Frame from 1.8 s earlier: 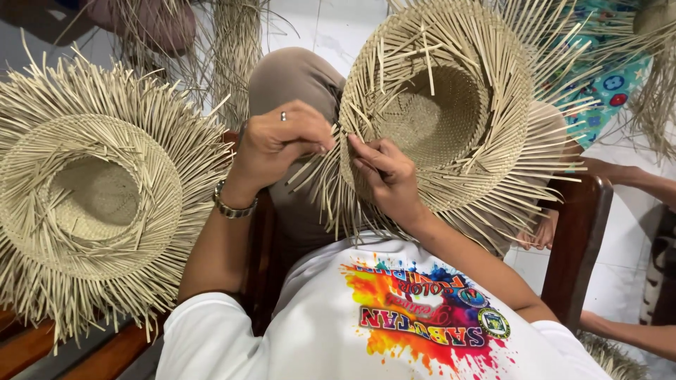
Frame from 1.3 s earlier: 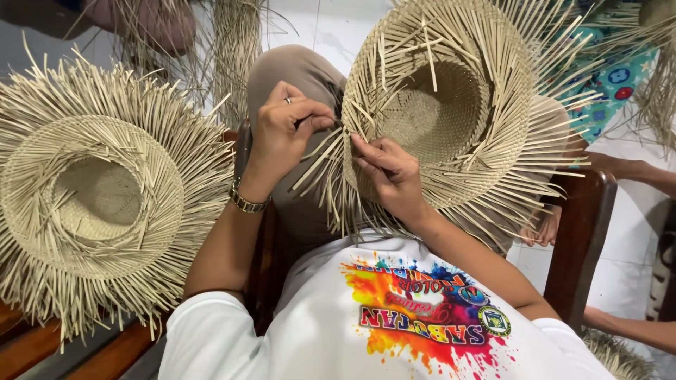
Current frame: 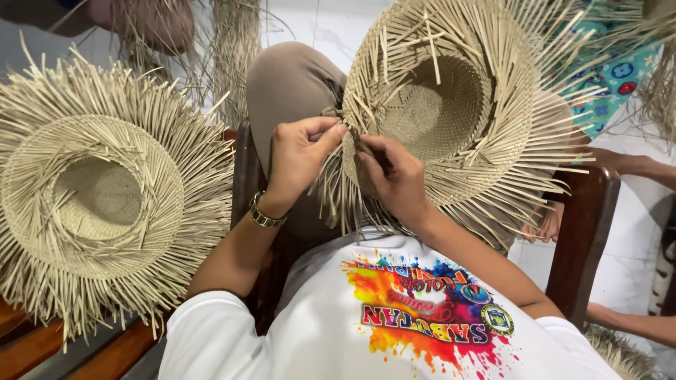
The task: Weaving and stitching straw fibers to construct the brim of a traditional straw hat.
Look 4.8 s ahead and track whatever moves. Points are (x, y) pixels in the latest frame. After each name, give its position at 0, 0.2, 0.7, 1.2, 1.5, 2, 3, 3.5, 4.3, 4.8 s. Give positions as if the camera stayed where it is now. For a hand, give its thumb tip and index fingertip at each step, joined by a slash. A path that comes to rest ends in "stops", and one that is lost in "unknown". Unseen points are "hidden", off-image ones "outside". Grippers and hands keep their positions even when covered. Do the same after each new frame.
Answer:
thin weaving needle: (358, 144) (361, 142) (358, 134) (354, 134) (356, 135) (365, 143) (377, 162) (373, 156) (386, 183) (401, 160)
left hand: (342, 126)/(343, 119) (339, 123)/(343, 118) (338, 121)/(345, 123) (341, 124)/(345, 116) (342, 125)/(344, 114) (337, 116)/(339, 100) (341, 112)/(341, 106) (338, 118)/(343, 111) (344, 129)/(346, 118) (344, 133)/(344, 120)
right hand: (361, 152)/(360, 132) (364, 159)/(361, 144) (379, 160)/(360, 142) (384, 171)/(364, 149) (384, 172)/(370, 151) (398, 186)/(378, 157) (393, 189)/(380, 169) (384, 190)/(376, 163) (384, 195)/(382, 149) (389, 173)/(402, 128)

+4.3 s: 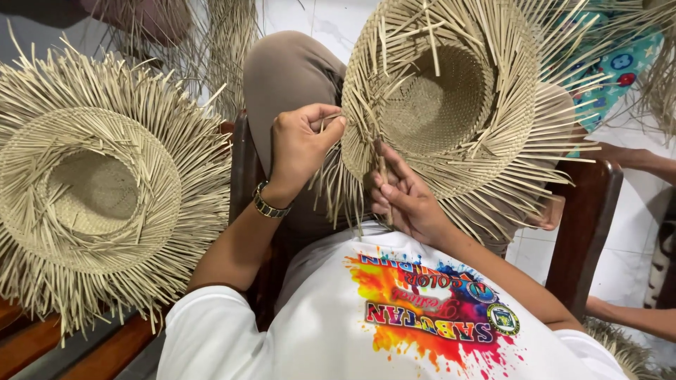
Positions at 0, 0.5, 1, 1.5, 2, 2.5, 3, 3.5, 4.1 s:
thin weaving needle: (383, 177) (398, 154) (368, 136) (359, 133) (352, 133) (353, 135) (352, 134) (351, 134) (398, 134)
right hand: (381, 190)/(379, 143) (386, 167)/(399, 122) (386, 174)/(368, 145) (369, 169)/(363, 138) (363, 171)/(360, 135) (365, 172)/(363, 138) (361, 174)/(356, 137) (359, 166)/(356, 132) (385, 155)/(381, 138)

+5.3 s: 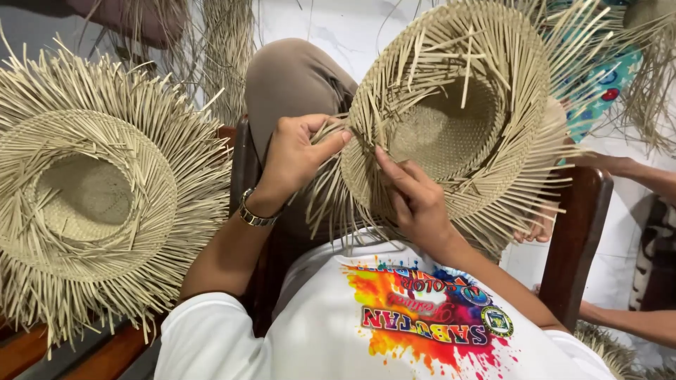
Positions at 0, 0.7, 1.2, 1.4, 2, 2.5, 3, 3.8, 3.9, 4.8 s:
woven straw hat with fringed brim: (447, 112) (455, 106) (457, 107) (457, 106) stops
thin weaving needle: (369, 142) (379, 152) (376, 152) (375, 151) (374, 153) (373, 152) (371, 153) (377, 153) (375, 152) (370, 153)
left hand: (345, 138)/(347, 131) (353, 143)/(355, 141) (350, 137)/(357, 137) (352, 138)/(359, 139) (352, 137)/(356, 140) (353, 132)/(360, 131) (349, 135)/(359, 132) (315, 110)/(338, 113) (337, 133)/(352, 134) (353, 134)/(351, 136)
right hand: (392, 181)/(378, 154) (408, 187)/(390, 163) (399, 188)/(387, 163) (401, 190)/(387, 166) (394, 192)/(387, 166) (387, 190)/(383, 165) (384, 189)/(379, 161) (385, 184)/(383, 158) (383, 186)/(380, 160) (382, 187)/(376, 161)

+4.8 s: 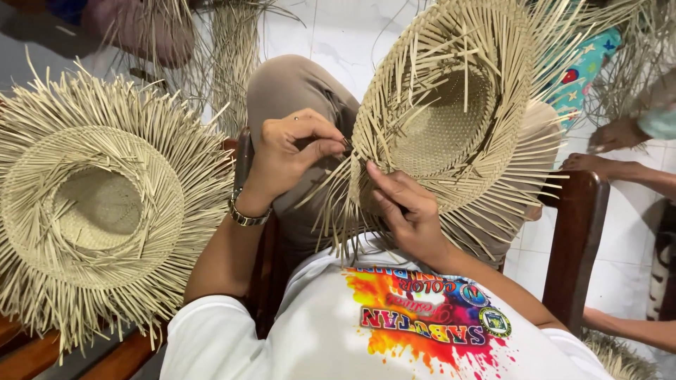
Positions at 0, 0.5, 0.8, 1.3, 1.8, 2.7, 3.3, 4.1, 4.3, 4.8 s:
thin weaving needle: (363, 159) (360, 160) (359, 162) (363, 153) (371, 154) (375, 175) (377, 179) (377, 171) (373, 171) (379, 159)
left hand: (345, 141)/(343, 143) (343, 142)/(343, 144) (343, 142)/(340, 147) (340, 147)/(338, 138) (349, 135)/(354, 132) (344, 125)/(346, 114) (349, 134)/(351, 128) (348, 141)/(349, 129) (347, 139)/(346, 127) (344, 138)/(345, 124)
right hand: (375, 192)/(369, 167) (374, 193)/(366, 168) (371, 194)/(362, 171) (377, 188)/(369, 161) (381, 197)/(369, 164) (398, 212)/(381, 183) (397, 219)/(384, 184) (366, 184)/(380, 153) (365, 182)/(370, 160) (372, 184)/(380, 144)

